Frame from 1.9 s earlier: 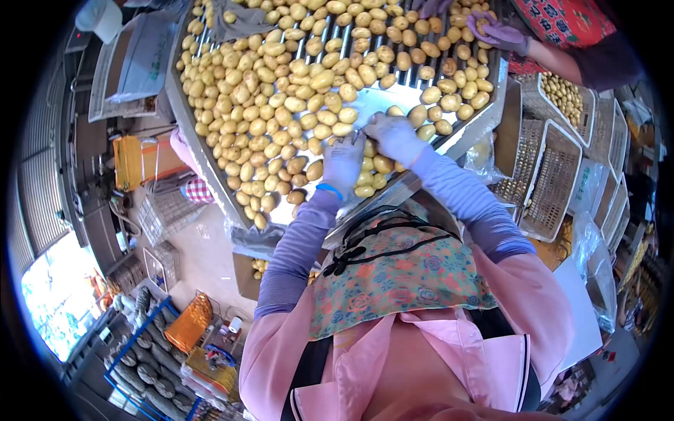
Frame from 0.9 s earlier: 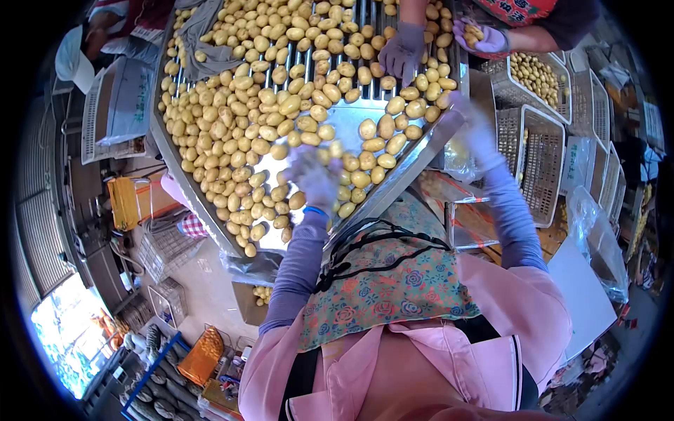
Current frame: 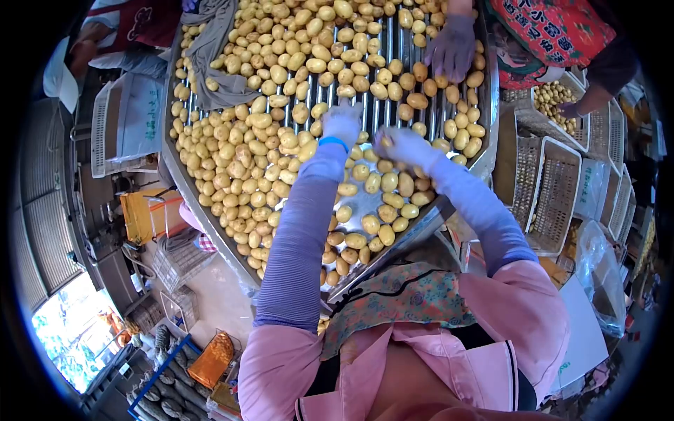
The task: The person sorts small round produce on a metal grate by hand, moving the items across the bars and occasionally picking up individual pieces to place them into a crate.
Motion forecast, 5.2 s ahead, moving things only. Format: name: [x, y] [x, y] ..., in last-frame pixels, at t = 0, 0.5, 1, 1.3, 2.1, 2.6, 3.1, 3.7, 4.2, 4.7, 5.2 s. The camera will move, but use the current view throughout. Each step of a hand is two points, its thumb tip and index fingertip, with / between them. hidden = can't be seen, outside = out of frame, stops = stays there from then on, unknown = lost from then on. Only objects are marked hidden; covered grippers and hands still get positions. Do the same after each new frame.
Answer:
small tan potato: [385, 141] [457, 184] hidden hidden hidden hidden hidden hidden hidden hidden hidden
oval tan potato: hidden hidden hidden hidden hidden [406, 179] [646, 193] hidden hidden hidden hidden
small tan potato: hidden hidden hidden hidden hidden hidden hidden hidden hidden [405, 193] [490, 221]
left hand: [356, 118]/[356, 110] [394, 203]/[382, 172] [396, 216]/[382, 193] [398, 180]/[397, 161] [354, 221]/[338, 199] [389, 227]/[381, 202] [308, 225]/[286, 213] [317, 230]/[299, 213] [357, 194]/[347, 172] [346, 161]/[334, 151] [360, 229]/[355, 205]
right hand: [379, 146]/[380, 136] [469, 178]/[453, 169] [449, 160]/[440, 141] [448, 161]/[443, 153] [534, 167]/[531, 153] [414, 187]/[405, 166] [631, 180]/[638, 168] [380, 224]/[365, 212] [368, 134]/[361, 108] [401, 199]/[398, 170] [488, 209]/[479, 212]

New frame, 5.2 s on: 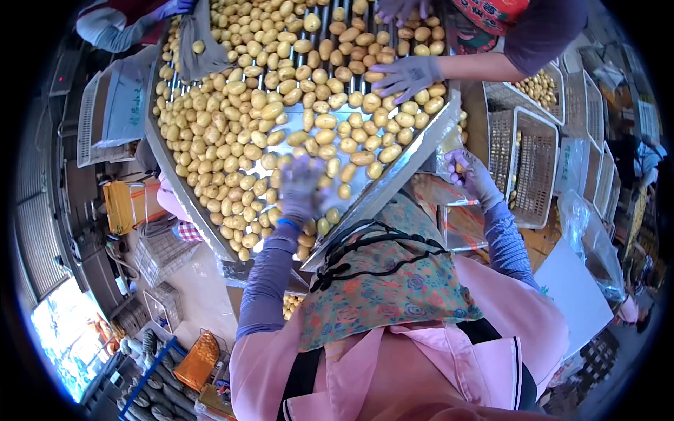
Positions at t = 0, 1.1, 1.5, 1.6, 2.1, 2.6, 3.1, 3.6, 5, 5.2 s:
oval yellow potato: hidden hidden hidden [387, 65] [412, 93] [563, 92] hidden hidden hidden hidden
left hand: [328, 184]/[322, 158] [297, 192]/[276, 176] [335, 180]/[325, 155] [310, 182]/[295, 161] [346, 75]/[336, 55] [320, 210]/[317, 185] [310, 223]/[294, 202] [295, 160]/[271, 149] [272, 195]/[250, 184] [314, 166]/[288, 152]
right hand: [455, 153]/[447, 158] [364, 133]/[358, 111] [372, 91]/[371, 81] [381, 74]/[379, 55] [406, 93]/[403, 84] [560, 103]/[543, 90] [343, 120]/[346, 113] [492, 79]/[509, 63] [510, 90]/[519, 79] [458, 110]/[460, 86]

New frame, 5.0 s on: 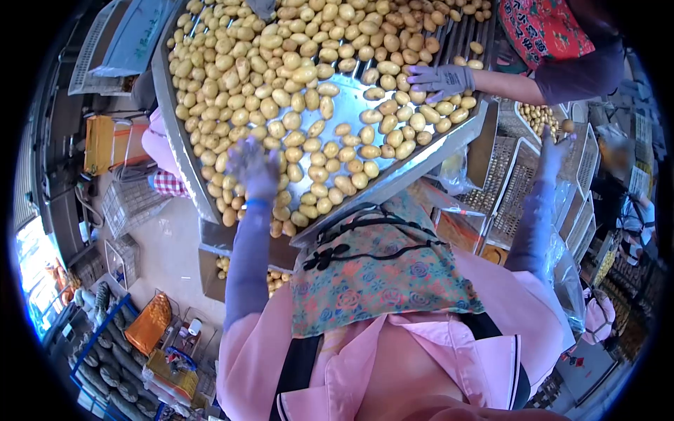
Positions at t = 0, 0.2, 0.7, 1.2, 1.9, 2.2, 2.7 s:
left hand: [277, 164]/[256, 147] [332, 144]/[310, 123] [285, 182]/[259, 169] [327, 129]/[303, 109] [349, 157]/[335, 132] [292, 192]/[275, 172] [285, 131]/[259, 118]
right hand: [534, 128]/[544, 120] [484, 129]/[493, 110] [321, 204]/[307, 183] [369, 102]/[358, 92] [423, 150]/[430, 121] [340, 175]/[330, 142] [385, 68]/[389, 52]

